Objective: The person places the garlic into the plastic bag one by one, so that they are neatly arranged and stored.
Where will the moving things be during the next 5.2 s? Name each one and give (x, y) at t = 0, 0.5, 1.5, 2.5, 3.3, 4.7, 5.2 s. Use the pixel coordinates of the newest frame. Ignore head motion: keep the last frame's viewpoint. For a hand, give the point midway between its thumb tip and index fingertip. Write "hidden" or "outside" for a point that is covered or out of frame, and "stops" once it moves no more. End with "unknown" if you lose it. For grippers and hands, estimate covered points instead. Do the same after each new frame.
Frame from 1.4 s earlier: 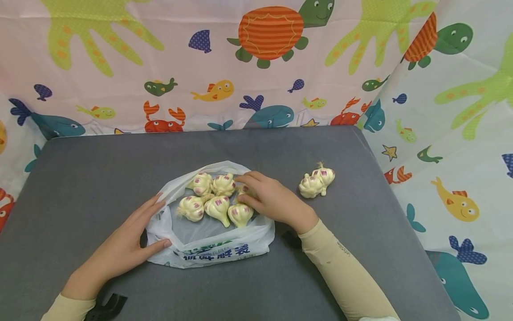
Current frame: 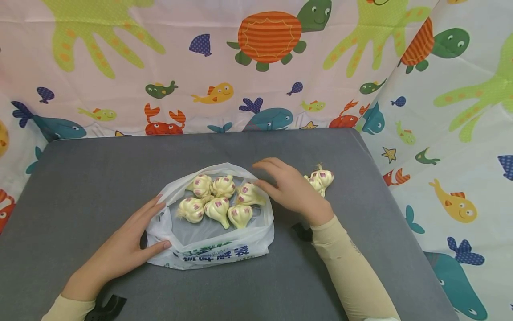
right hand: (256, 175) (264, 171) (281, 163) (301, 158) (314, 161) (313, 168) (316, 166)

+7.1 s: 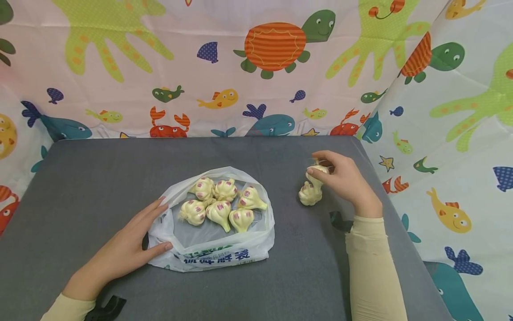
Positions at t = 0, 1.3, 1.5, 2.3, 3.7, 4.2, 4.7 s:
white garlic bulb with purple marks: (317, 176) (295, 184) (292, 184) (283, 188) (266, 193) (261, 195) (257, 195)
right hand: (311, 164) (287, 173) (285, 174) (276, 177) (259, 183) (254, 185) (252, 187)

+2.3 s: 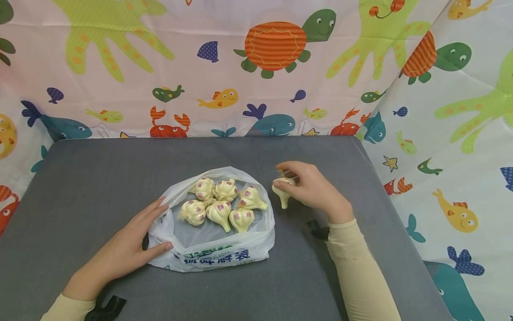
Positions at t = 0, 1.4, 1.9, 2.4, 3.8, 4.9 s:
white garlic bulb with purple marks: (284, 188) (266, 193) (261, 195) (258, 195) (254, 199) (255, 201)
right hand: (276, 177) (259, 183) (254, 185) (252, 187) (247, 192) (255, 185)

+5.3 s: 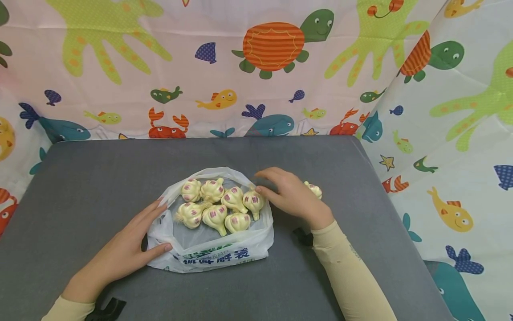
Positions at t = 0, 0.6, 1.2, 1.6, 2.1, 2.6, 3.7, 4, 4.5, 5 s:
right hand: (258, 183) (268, 180) (275, 178) (276, 178) (282, 177) (286, 177) (293, 178) (295, 178) (297, 180) (300, 182)

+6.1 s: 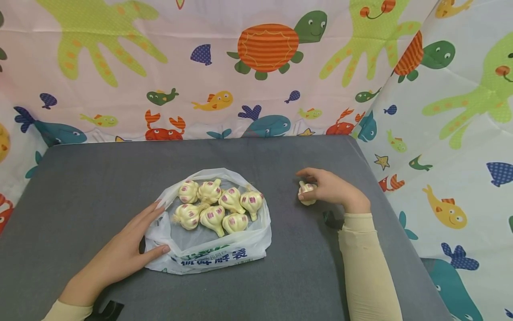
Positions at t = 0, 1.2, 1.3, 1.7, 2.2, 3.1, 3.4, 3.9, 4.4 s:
white garlic bulb with purple marks: (308, 193) (308, 192) (308, 193) (306, 191) (302, 192) (294, 194) (294, 194) (291, 194) (287, 195)
right hand: (299, 186) (301, 186) (300, 186) (299, 186) (295, 187) (287, 189) (285, 189) (283, 190) (279, 192)

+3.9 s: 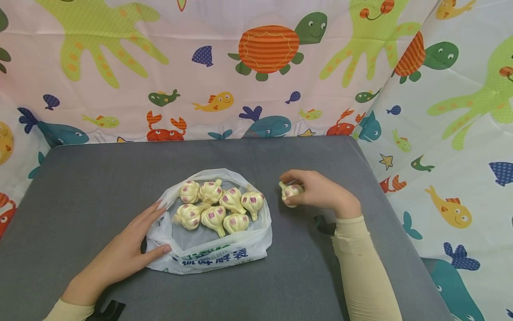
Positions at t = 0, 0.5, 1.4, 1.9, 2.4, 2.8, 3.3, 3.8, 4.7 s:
white garlic bulb with purple marks: (292, 194) (288, 195) (279, 198) (274, 200) (272, 202) (267, 203) (262, 205) (258, 205) (255, 206)
right hand: (284, 191) (280, 192) (271, 196) (267, 199) (263, 202) (259, 203) (254, 204) (251, 205) (247, 205)

